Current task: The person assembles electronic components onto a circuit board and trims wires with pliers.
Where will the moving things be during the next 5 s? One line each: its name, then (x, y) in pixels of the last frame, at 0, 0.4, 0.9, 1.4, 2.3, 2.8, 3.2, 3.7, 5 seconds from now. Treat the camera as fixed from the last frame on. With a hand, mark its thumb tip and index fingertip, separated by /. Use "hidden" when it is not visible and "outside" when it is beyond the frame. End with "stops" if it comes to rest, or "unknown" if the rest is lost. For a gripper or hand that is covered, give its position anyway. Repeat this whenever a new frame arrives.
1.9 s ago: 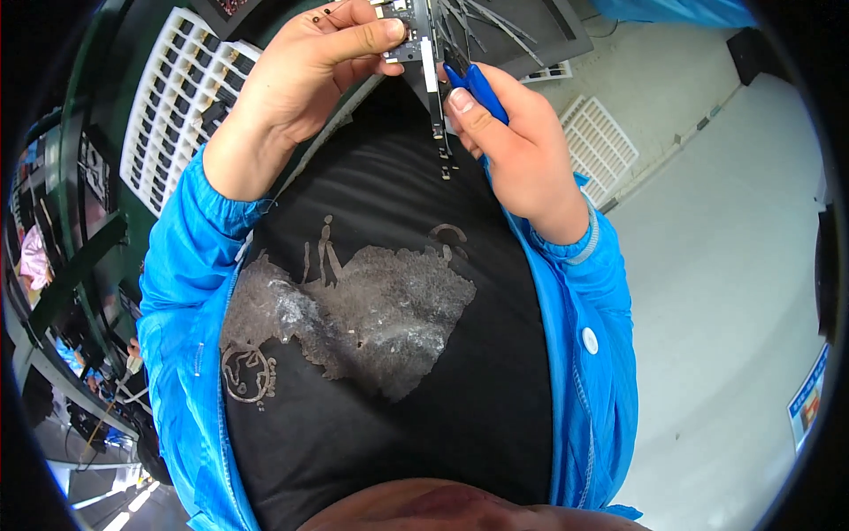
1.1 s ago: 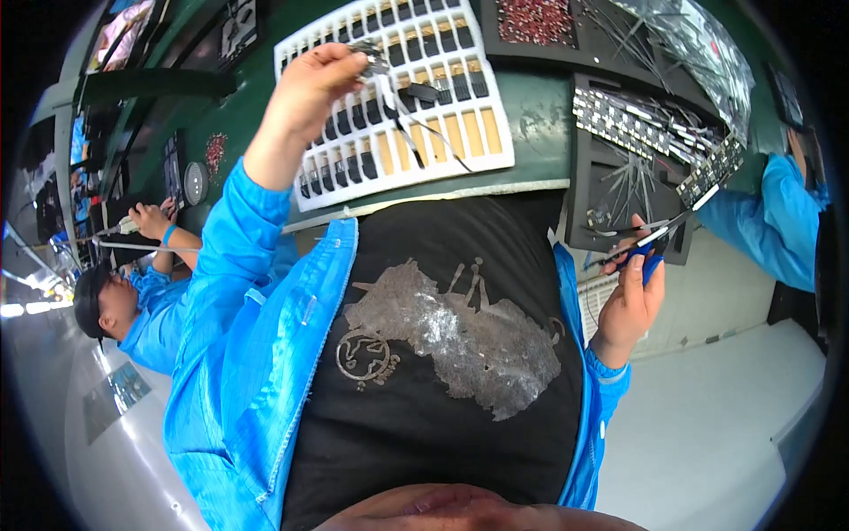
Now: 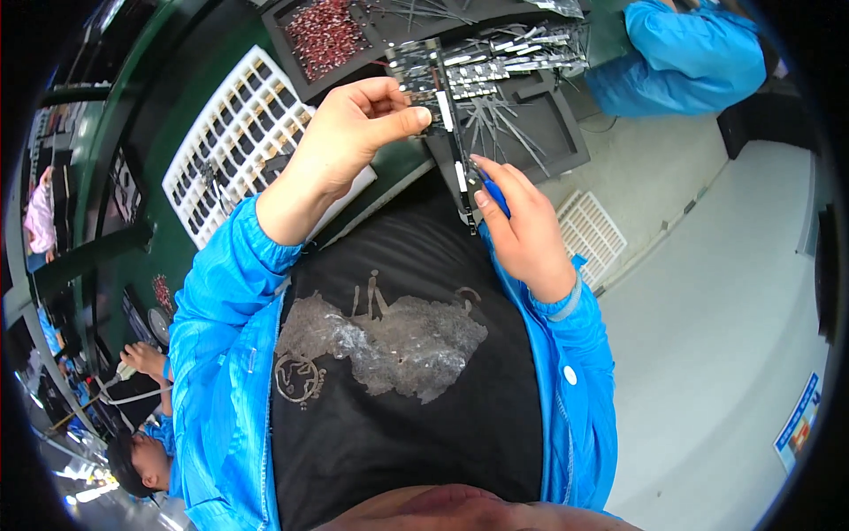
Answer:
blue-handled cutting pliers: (492, 191) (491, 164) (490, 163) (484, 178) (526, 158) (509, 170) (481, 181) (490, 155) (479, 170)
small circuit board with ribbon cable: (424, 101) (437, 105) (431, 108) (436, 133) (210, 173) (219, 172) hidden hidden hidden
left hand: (425, 117)/(417, 107) (442, 120)/(426, 122) (436, 125)/(423, 125) (436, 129)/(428, 134) (204, 177)/(207, 179) (207, 166)/(186, 159) (404, 122)/(405, 104) (436, 130)/(421, 129) (409, 141)/(420, 142)
right hand: (483, 194)/(481, 159) (477, 177)/(486, 137) (478, 171)/(492, 129) (469, 185)/(464, 173) (530, 162)/(508, 146) (500, 176)/(485, 152) (470, 187)/(464, 156) (472, 169)/(485, 128) (469, 177)/(452, 153)

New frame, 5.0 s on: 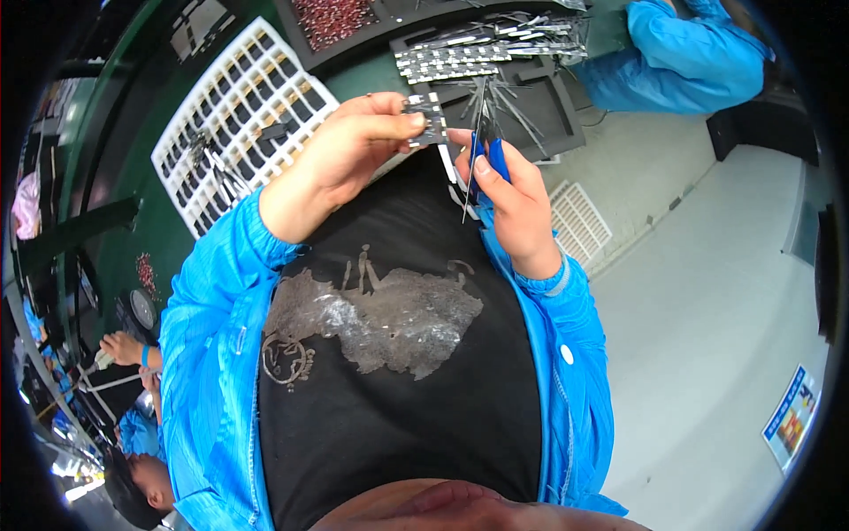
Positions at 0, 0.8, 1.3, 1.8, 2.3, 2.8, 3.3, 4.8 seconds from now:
blue-handled cutting pliers: (487, 149) (553, 107) (535, 115) (543, 114) stops
small circuit board with ribbon cable: (424, 119) (247, 144) (200, 157) (212, 154) (220, 178) (238, 166) (243, 155) (248, 163)
small black rectangular component: hidden hidden hidden hidden (298, 113) (307, 83) (294, 115) (299, 152)
small black rectangular component: (273, 131) (273, 131) (273, 131) (293, 119) (297, 119) stops
left hand: (415, 118)/(424, 120) (245, 142)/(242, 153) (193, 167)/(199, 160) (211, 164)/(213, 163) (218, 184)/(236, 162) (237, 172)/(257, 154) (240, 163)/(254, 147) (247, 188)/(250, 186)
right hand: (473, 158)/(456, 133) (543, 113)/(550, 94) (510, 111)/(520, 80) (310, 122)/(309, 110) (312, 112)/(310, 109) (315, 87)/(312, 81) (294, 121)/(291, 122) (284, 168)/(284, 163)

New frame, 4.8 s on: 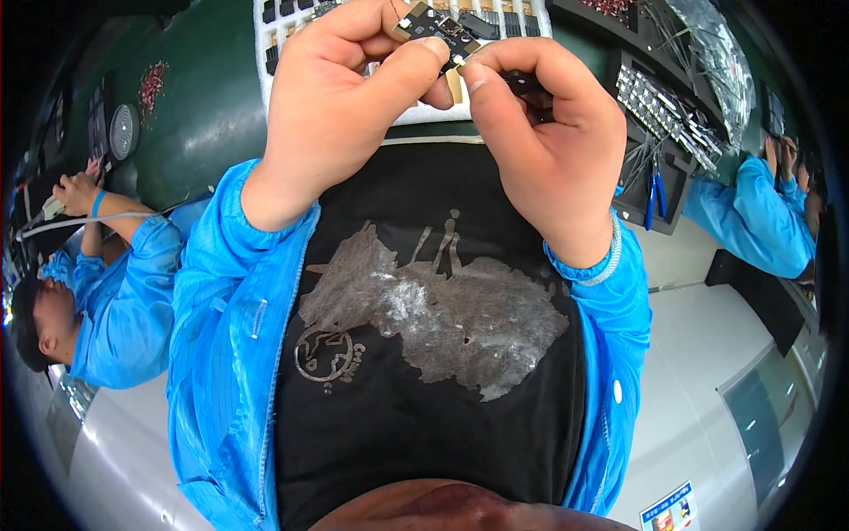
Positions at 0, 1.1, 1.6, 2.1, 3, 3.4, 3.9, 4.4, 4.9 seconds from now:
small circuit board with ribbon cable: (438, 35) outside hidden hidden hidden hidden hidden hidden hidden
small circuit board with ribbon cable: hidden (319, 4) (319, 4) (319, 4) (325, 7) (272, 23) (413, 63) (440, 68) (444, 69)
small black rectangular component: hidden hidden hidden hidden (502, 27) (516, 32) (544, 85) (528, 94) (523, 93)
left hand: (419, 66)/(423, 67) outside unknown
right hand: (475, 79)/(477, 74) (461, 77)/(473, 25) (484, 81)/(486, 50) (493, 47)/(500, 23) (488, 28)/(489, 19) (506, 34)/(498, 31) (492, 66)/(501, 61) (475, 87)/(487, 81) (475, 90)/(489, 83)

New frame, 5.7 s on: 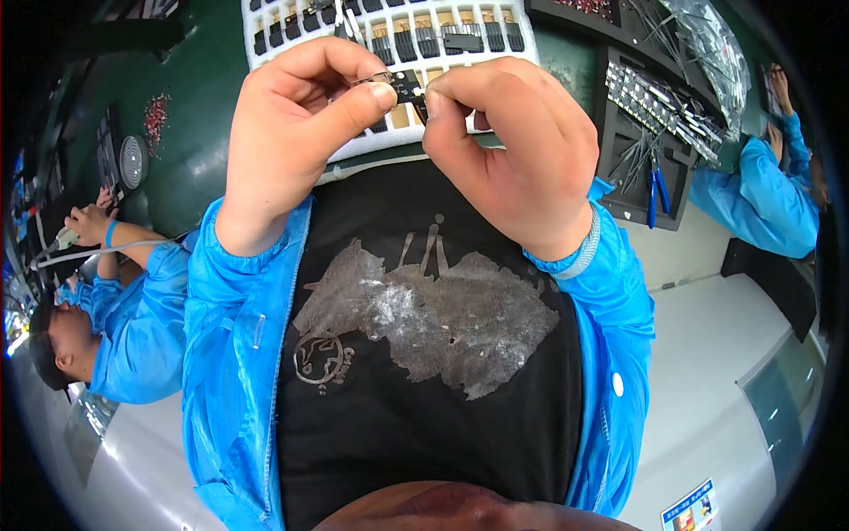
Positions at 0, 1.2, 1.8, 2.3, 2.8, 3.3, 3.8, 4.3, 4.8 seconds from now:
small circuit board with ribbon cable: hidden hidden hidden hidden outside outside outside outside (268, 14)
small black rectangular component: (463, 41) (463, 41) (463, 41) (463, 41) (434, 35) (446, 35) (480, 15) (499, 30) (483, 63)
right hand: (436, 105)/(444, 96) (454, 108)/(455, 77) (549, 121)/(547, 111) (539, 109)/(543, 107) (438, 54)/(432, 19) (458, 49)/(451, 35) (478, 16)/(468, 14) (486, 32)/(473, 31) (422, 60)/(423, 48)

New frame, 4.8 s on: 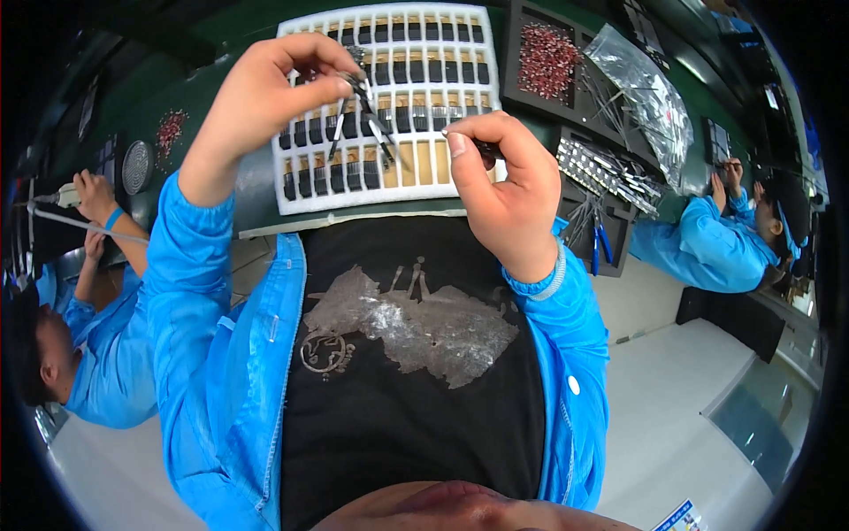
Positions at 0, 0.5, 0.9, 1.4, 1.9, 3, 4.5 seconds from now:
small circuit board with ribbon cable: (346, 80) (380, 138) (385, 143) (396, 141) (402, 141) (407, 155) (573, 34)
small black rectangular component: (483, 149) (438, 152) (437, 156) (441, 158) (442, 158) hidden hidden
left hand: (338, 90)/(347, 74) (373, 143)/(375, 125) (376, 147)/(379, 127) (386, 146)/(389, 127) (389, 145)/(396, 130) (392, 156)/(400, 143) (318, 139)/(322, 137)
right hand: (452, 143)/(454, 137) (409, 156)/(416, 149) (411, 163)/(420, 153) (425, 156)/(427, 150) (427, 155)/(433, 148) (416, 169)/(427, 158) (599, 41)/(610, 28)

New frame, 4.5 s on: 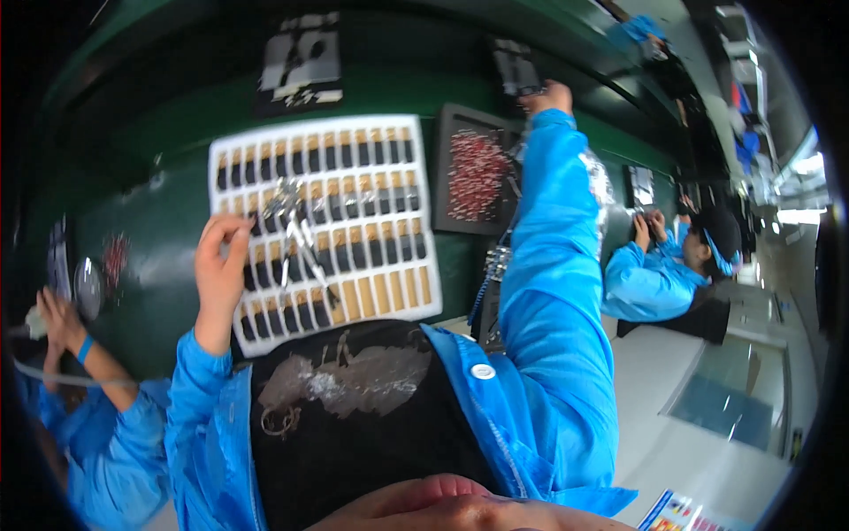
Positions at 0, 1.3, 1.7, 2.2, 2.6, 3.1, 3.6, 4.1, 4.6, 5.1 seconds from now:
small circuit board with ribbon cable: (279, 203) (282, 165) (278, 170) (282, 162) (285, 156) (276, 162) (266, 169) (261, 168) (238, 183) (302, 354)
small black rectangular component: hidden (312, 291) (317, 279) (319, 267) (314, 265) (328, 274) (383, 235) (380, 232) (404, 265) (404, 343)
left hand: (249, 217)/(253, 214) (281, 165)/(269, 157) (278, 165)/(264, 161) (279, 158)/(263, 156) (274, 155)/(267, 148) (273, 163)/(260, 161) (261, 163)/(251, 163) (254, 165)/(245, 162) (231, 186)/(235, 174) (296, 353)/(295, 341)
right hand: (559, 103)/(574, 89) (319, 302)/(323, 291) (316, 279)/(334, 270) (319, 274)/(337, 265) (315, 270)/(331, 260) (328, 276)/(339, 269) (387, 240)/(395, 234) (386, 238)/(388, 230) (398, 265)/(400, 256) (390, 336)/(388, 331)

